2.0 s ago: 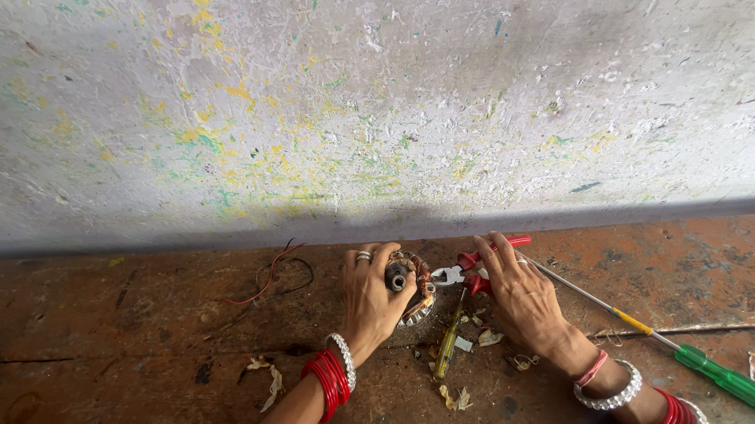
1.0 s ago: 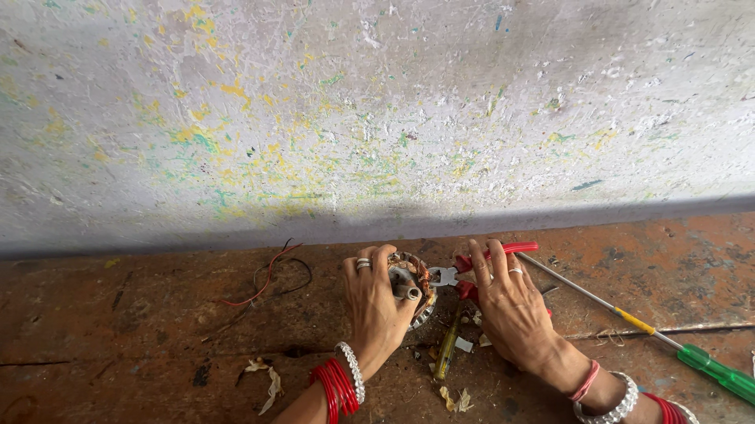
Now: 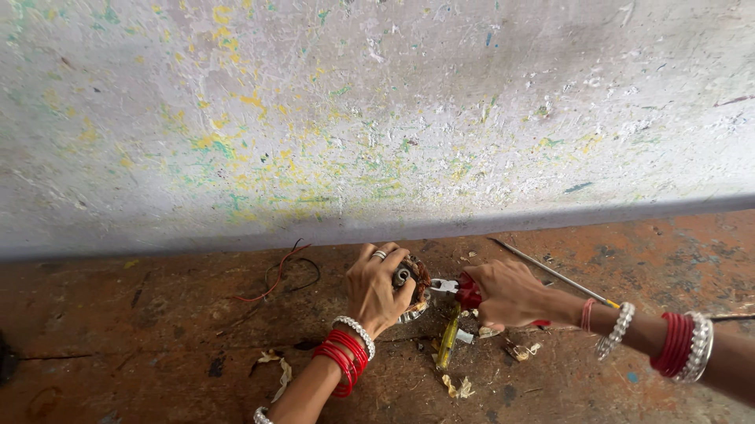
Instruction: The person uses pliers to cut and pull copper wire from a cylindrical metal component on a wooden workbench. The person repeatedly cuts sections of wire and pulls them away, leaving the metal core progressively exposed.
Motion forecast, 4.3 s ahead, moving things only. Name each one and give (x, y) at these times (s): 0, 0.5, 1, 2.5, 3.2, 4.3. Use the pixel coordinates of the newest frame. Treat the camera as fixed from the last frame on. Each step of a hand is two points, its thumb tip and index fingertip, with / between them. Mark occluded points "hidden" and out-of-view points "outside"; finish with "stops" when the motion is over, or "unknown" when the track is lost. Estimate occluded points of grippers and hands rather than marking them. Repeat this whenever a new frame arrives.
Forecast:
red-handled cutting pliers: (470, 291) (477, 299) (516, 273) (467, 276) (463, 277) (467, 324)
left hand: (408, 276)/(402, 254) (401, 280)/(403, 261) (406, 272)/(390, 256) (395, 268)/(399, 255) (396, 266)/(396, 252) (392, 271)/(403, 267)
right hand: (492, 309)/(485, 299) (501, 327)/(469, 308) (512, 289)/(494, 290) (490, 286)/(482, 246) (502, 290)/(483, 246) (488, 361)/(458, 330)

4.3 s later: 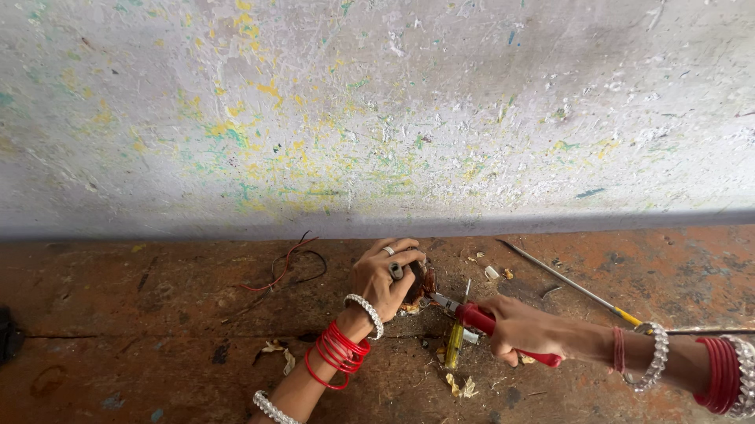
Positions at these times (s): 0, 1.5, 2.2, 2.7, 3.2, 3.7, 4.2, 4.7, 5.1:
red-handled cutting pliers: (478, 319) (478, 278) (476, 274) (475, 279) (476, 287) (485, 302) (493, 277) (476, 273) (474, 272)
left hand: (407, 262)/(417, 259) (406, 249)/(410, 244) (410, 248)/(402, 243) (406, 255)/(404, 247) (401, 260)/(408, 252) (404, 258)/(413, 256) (401, 255)/(411, 249) (399, 253)/(402, 244) (400, 252)/(403, 242)
right hand: (498, 357)/(468, 325) (488, 301)/(476, 251) (489, 286)/(494, 256) (498, 290)/(494, 266) (494, 300)/(485, 276) (514, 326)/(477, 302) (495, 286)/(505, 285) (487, 291)/(486, 252) (495, 294)/(484, 254)

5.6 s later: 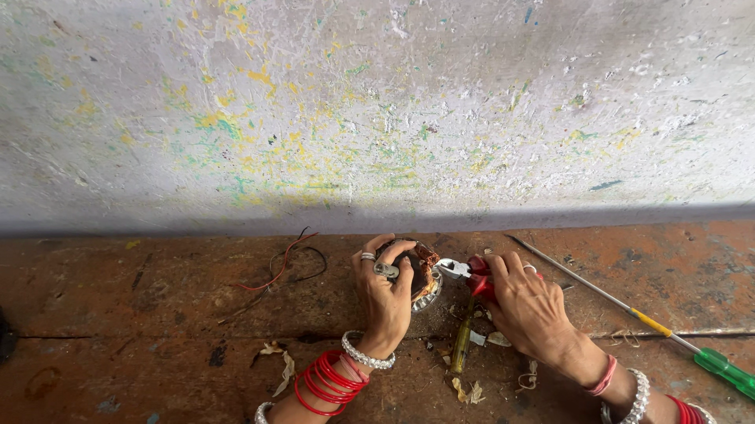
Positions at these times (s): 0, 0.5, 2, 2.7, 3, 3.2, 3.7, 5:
motor stator with copper windings: (416, 274) (417, 283) (417, 304) (422, 291) stops
red-handled cutting pliers: (480, 277) (484, 282) (483, 314) (508, 315) stops
left hand: (406, 262)/(411, 248) (407, 266)/(412, 257) (415, 291)/(435, 272) (416, 271)/(423, 253) (413, 268)/(421, 252) (410, 270)/(420, 253) (409, 272)/(421, 255) (416, 275)/(422, 248)
right hand: (490, 301)/(495, 261) (489, 281)/(503, 270) (488, 306)/(470, 281) (477, 308)/(476, 299) (456, 309)/(458, 296) (459, 310)/(458, 300) (491, 284)/(491, 277) (486, 287)/(488, 279)

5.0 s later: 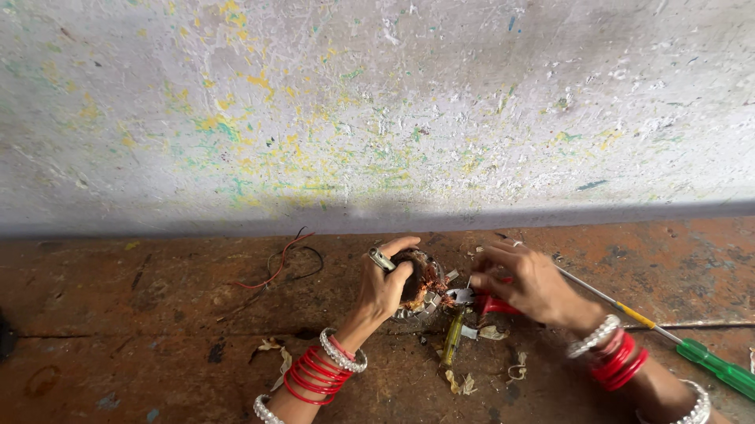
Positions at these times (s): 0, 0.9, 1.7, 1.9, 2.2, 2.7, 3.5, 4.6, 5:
motor stator with copper windings: (415, 281) (410, 271) (401, 266) (401, 267) (403, 267) (400, 266) stops
red-handled cutting pliers: (490, 298) (516, 248) (468, 255) (461, 261) (461, 259) (461, 269) (462, 279) (464, 269) (455, 267)
left hand: (408, 265)/(414, 240) (399, 250)/(402, 239) (389, 247)/(393, 236) (390, 248)/(394, 237) (392, 254)/(389, 236) (391, 252)/(385, 235) (395, 258)/(412, 244) (393, 254)/(401, 237) (383, 256)/(391, 238)
right hand: (474, 275)/(476, 269) (518, 259)/(514, 239) (482, 273)/(470, 228) (484, 273)/(460, 229) (487, 283)/(474, 236) (470, 294)/(473, 242) (482, 288)/(443, 283) (481, 284)/(467, 245) (465, 269)/(466, 249)

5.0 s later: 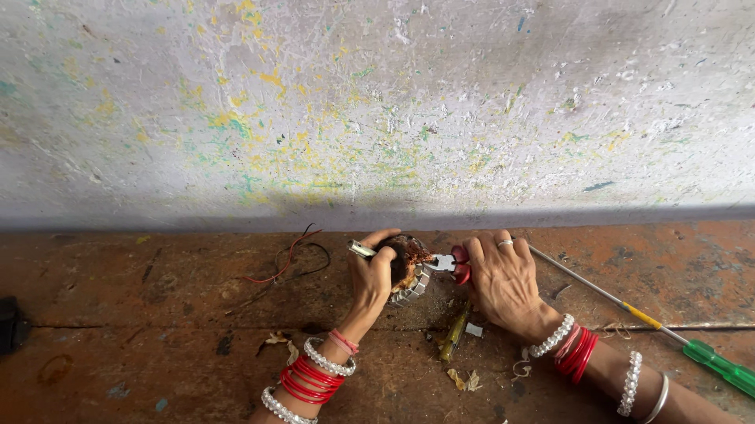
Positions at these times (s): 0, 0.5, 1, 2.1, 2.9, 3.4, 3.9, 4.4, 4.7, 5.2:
motor stator with copper windings: (403, 267) (389, 274) (413, 286) (422, 273) (421, 272) (416, 275) (414, 275) (417, 277) (412, 269) (422, 278)
red-handled cutting pliers: (461, 264) (454, 274) (497, 265) (531, 283) (531, 283) (528, 286) (526, 265) (512, 277) (515, 272) (497, 271)
left hand: (389, 253)/(397, 235) (383, 256)/(405, 249) (413, 272)/(429, 261) (414, 255)/(421, 238) (415, 256)/(419, 237) (412, 260)/(423, 242) (406, 263)/(417, 246) (410, 260)/(417, 242) (403, 254)/(411, 236) (413, 262)/(421, 247)
right hand: (471, 267)/(472, 246) (468, 277)/(430, 259) (512, 274)/(493, 272) (457, 277)/(457, 253) (463, 237)/(455, 213) (543, 312)/(517, 266) (535, 280)/(510, 276) (513, 283)/(499, 288) (509, 290)/(498, 261) (502, 292)/(494, 240)

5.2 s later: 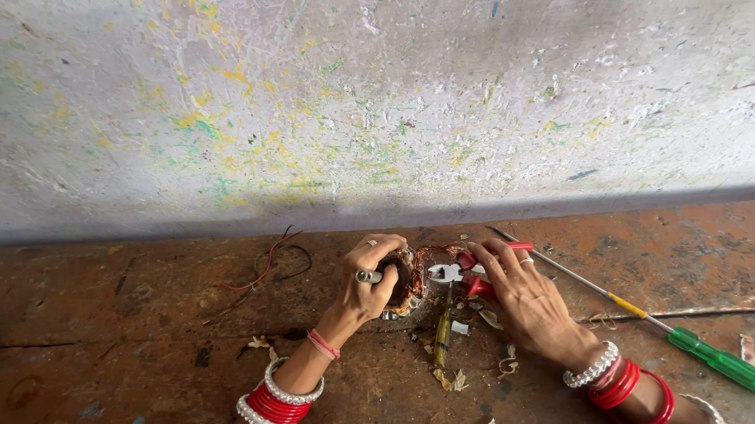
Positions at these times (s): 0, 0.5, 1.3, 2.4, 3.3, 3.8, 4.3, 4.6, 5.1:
red-handled cutting pliers: (474, 272) (469, 272) (467, 270) (468, 271) (457, 271) (470, 288) (480, 281) (476, 279) (461, 265)
left hand: (390, 265)/(398, 249) (395, 273)/(407, 255) (396, 259)/(393, 240) (398, 267)/(391, 245) (394, 270)/(393, 253) (399, 274)/(404, 268) (397, 273)/(410, 260) (395, 268)/(403, 253) (393, 268)/(393, 253)
right hand: (483, 291)/(472, 238) (487, 281)/(473, 235) (490, 299)/(471, 240) (497, 288)/(483, 254) (472, 290)/(461, 246) (497, 292)/(476, 295) (498, 273)/(467, 245) (494, 289)/(475, 245) (470, 283)/(471, 238)

